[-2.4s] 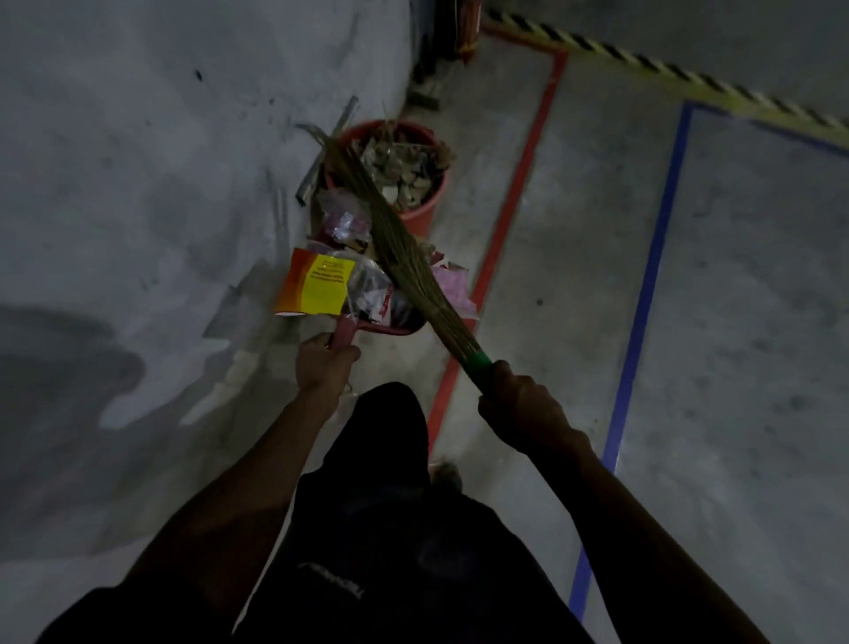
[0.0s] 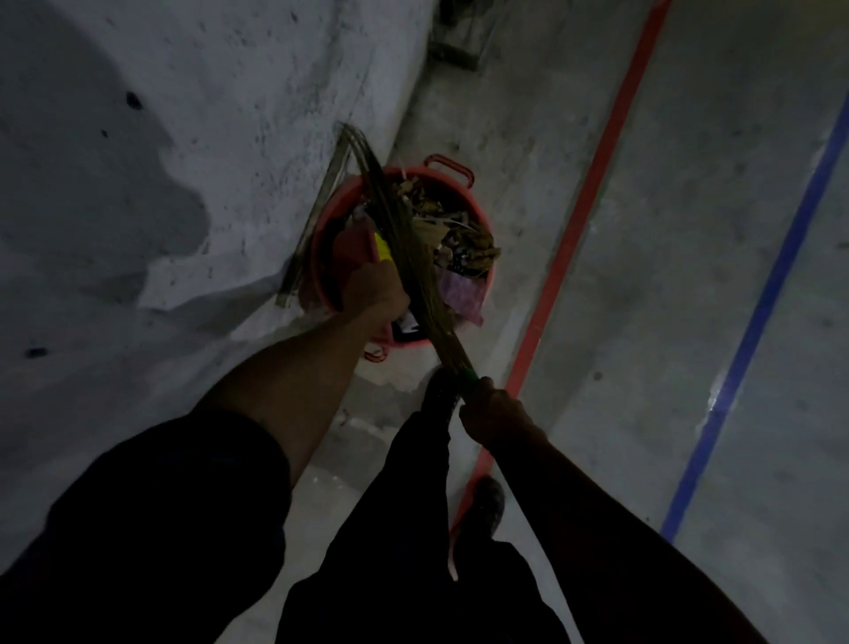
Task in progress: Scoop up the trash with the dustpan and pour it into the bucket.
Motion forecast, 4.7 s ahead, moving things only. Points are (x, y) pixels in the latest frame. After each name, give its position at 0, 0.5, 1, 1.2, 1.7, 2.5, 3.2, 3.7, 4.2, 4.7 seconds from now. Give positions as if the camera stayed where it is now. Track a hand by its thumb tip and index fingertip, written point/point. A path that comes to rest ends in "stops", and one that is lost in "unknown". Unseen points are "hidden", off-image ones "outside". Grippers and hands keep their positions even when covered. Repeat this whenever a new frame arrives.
red plastic dustpan: hidden hidden (329, 629) outside outside (235, 567) (300, 527) (331, 562) outside outside
grass broom with green handle: (460, 372) (519, 431) outside outside outside (330, 638) (393, 639) outside outside outside
pile of cardboard scraps and purple wrapper: hidden hidden hidden hidden (410, 614) (410, 614) (410, 614) (410, 614) outside outside
right hand: (467, 398)/(478, 388) (516, 471)/(533, 445) outside outside outside outside outside outside outside outside

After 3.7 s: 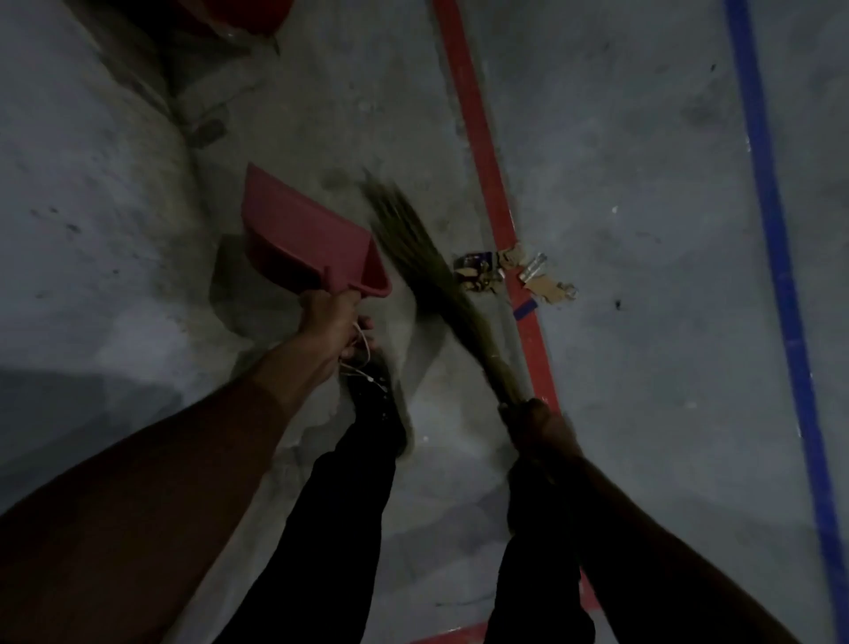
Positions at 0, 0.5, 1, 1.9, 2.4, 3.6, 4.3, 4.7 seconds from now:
red plastic dustpan: (309, 239) (448, 296) (494, 351) (503, 385) (523, 389) (509, 343) (483, 343) (460, 346)
grass broom with green handle: (507, 389) (609, 443) (698, 431) (642, 421) (677, 365) (663, 379) (653, 402) (544, 479)
pile of cardboard scraps and purple wrapper: (515, 275) (629, 299) (634, 300) (634, 300) (634, 300) (516, 342) (484, 343) (458, 338)
left hand: (359, 293)/(352, 299) (467, 333)/(478, 345) (502, 371)/(525, 386) (517, 453)/(523, 445) (501, 417)/(508, 458) (508, 392)/(483, 398) (468, 392)/(444, 373) (432, 381)/(415, 367)
right hand: (500, 402)/(518, 415) (607, 460)/(624, 468) (700, 447)/(713, 443) (632, 441)/(643, 437) (664, 384)/(679, 377) (658, 395)/(669, 382) (638, 415)/(657, 415) (539, 492)/(546, 480)

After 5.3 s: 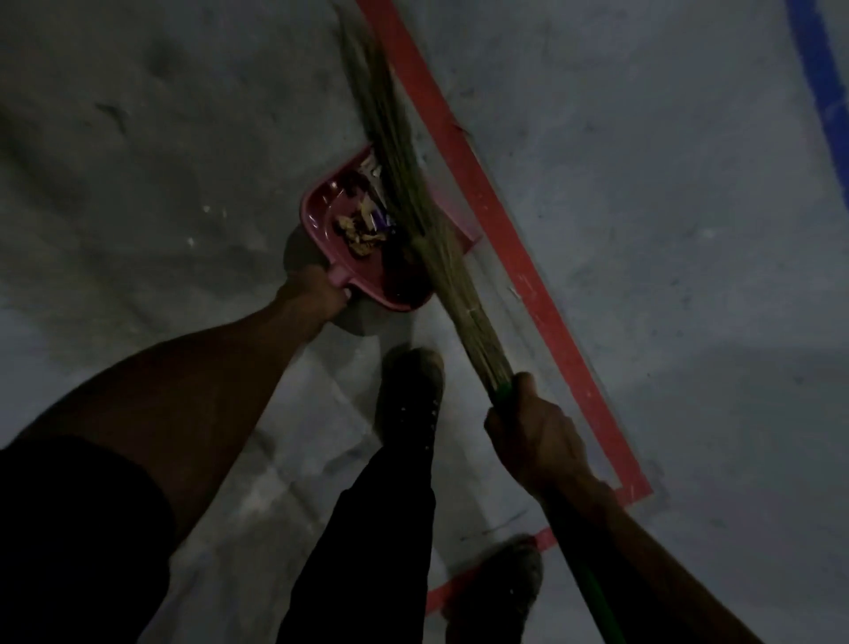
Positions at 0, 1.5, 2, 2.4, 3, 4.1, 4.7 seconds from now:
red plastic dustpan: (379, 232) (366, 269) (382, 269) (365, 235) hidden hidden hidden
grass broom with green handle: (501, 388) (557, 386) (502, 434) (550, 454) hidden hidden hidden
pile of cardboard scraps and purple wrapper: (367, 219) (362, 275) (382, 266) (344, 241) hidden hidden hidden
left hand: (352, 290)/(333, 277) (317, 330)/(302, 317) (334, 317)/(317, 307) (332, 332)/(315, 311) unknown
right hand: (491, 405)/(505, 396) (536, 405)/(560, 400) (490, 449)/(505, 442) (540, 476)/(554, 459) unknown

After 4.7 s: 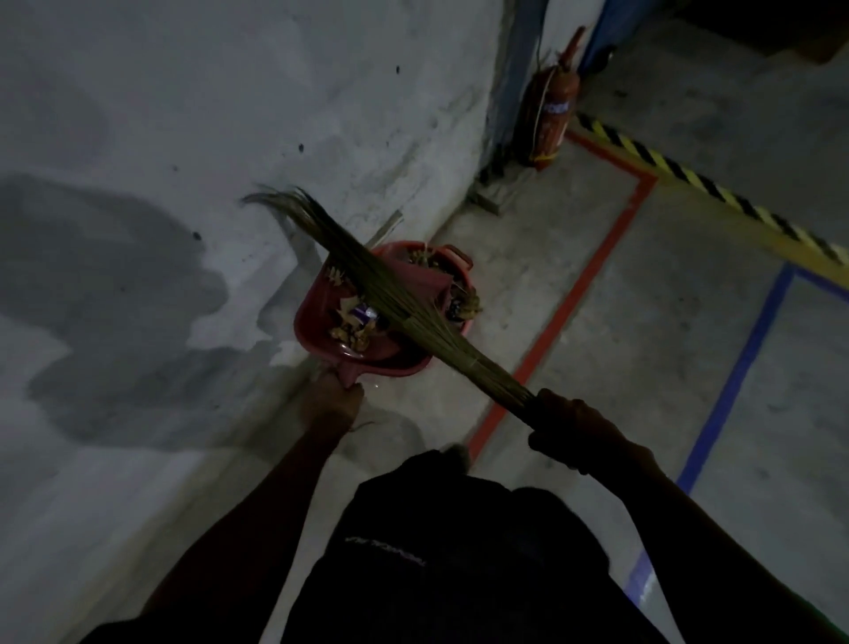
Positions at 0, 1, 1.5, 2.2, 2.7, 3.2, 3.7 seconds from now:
red plastic dustpan: (369, 316) (448, 267) (430, 267) (407, 267) (420, 274) (438, 273) (514, 315)
grass broom with green handle: (524, 405) (589, 224) (531, 228) (529, 229) (538, 231) (557, 210) (586, 193)
pile of cardboard scraps and purple wrapper: (356, 323) (444, 271) hidden hidden hidden hidden hidden
left hand: (360, 385)/(347, 383) (468, 309)/(452, 317) unknown
right hand: (532, 437)/(540, 416) (606, 239)/(597, 223) (550, 231)/(535, 225) (546, 229)/(521, 229) (557, 232)/(523, 222) (575, 216)/(558, 208) (604, 204)/(586, 197)

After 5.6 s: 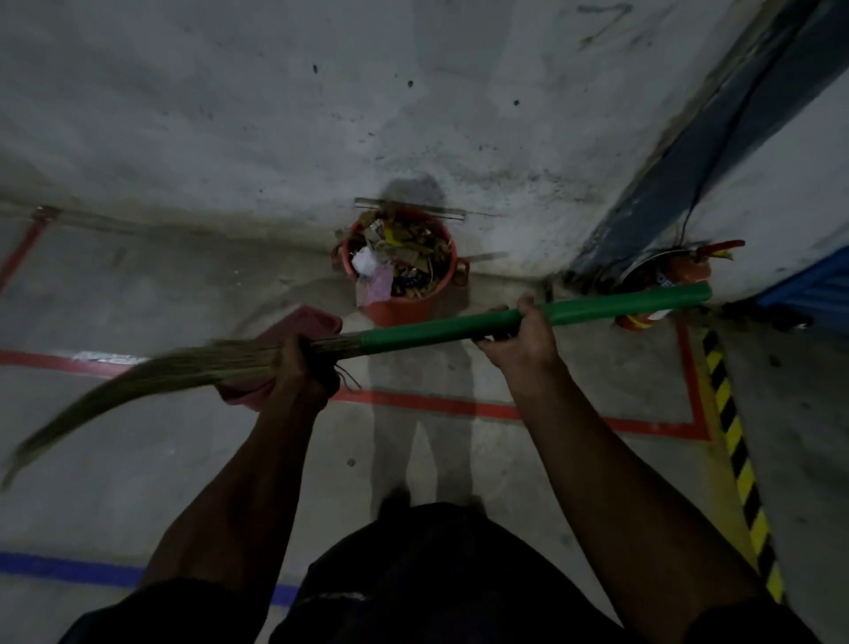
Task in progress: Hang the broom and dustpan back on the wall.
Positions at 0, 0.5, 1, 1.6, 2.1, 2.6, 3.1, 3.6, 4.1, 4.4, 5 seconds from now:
red plastic dustpan: hidden hidden (463, 404) (591, 430) (571, 417) (585, 427) (722, 424) outside outside outside outside
grass broom with green handle: (369, 343) (483, 341) (574, 411) (635, 437) (630, 439) (668, 462) outside outside outside outside outside
right hand: (515, 290)/(503, 304) (596, 288)/(603, 295) (569, 378)/(575, 364) (604, 421)/(600, 396) (602, 414)/(602, 397) (648, 446)/(642, 412) outside outside outside outside outside

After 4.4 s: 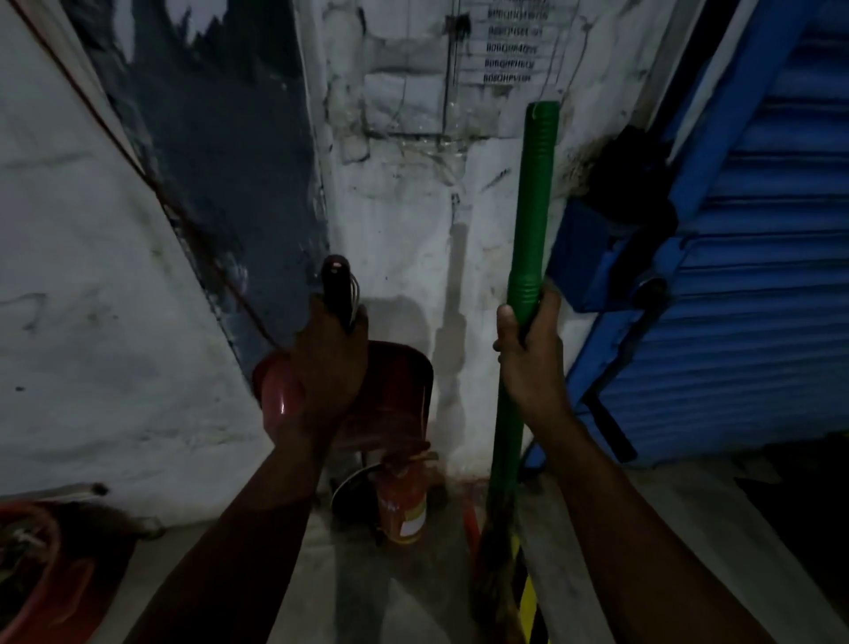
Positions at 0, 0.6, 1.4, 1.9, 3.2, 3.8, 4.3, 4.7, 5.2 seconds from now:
red plastic dustpan: (365, 396) (415, 267) (393, 67) outside outside outside outside outside outside
grass broom with green handle: (513, 385) (574, 238) (596, 39) outside outside outside outside outside outside
left hand: (360, 305)/(328, 303) (416, 144)/(378, 150) outside outside outside outside outside outside outside
right hand: (505, 301)/(522, 282) (554, 127)/(560, 124) outside outside outside outside outside outside outside

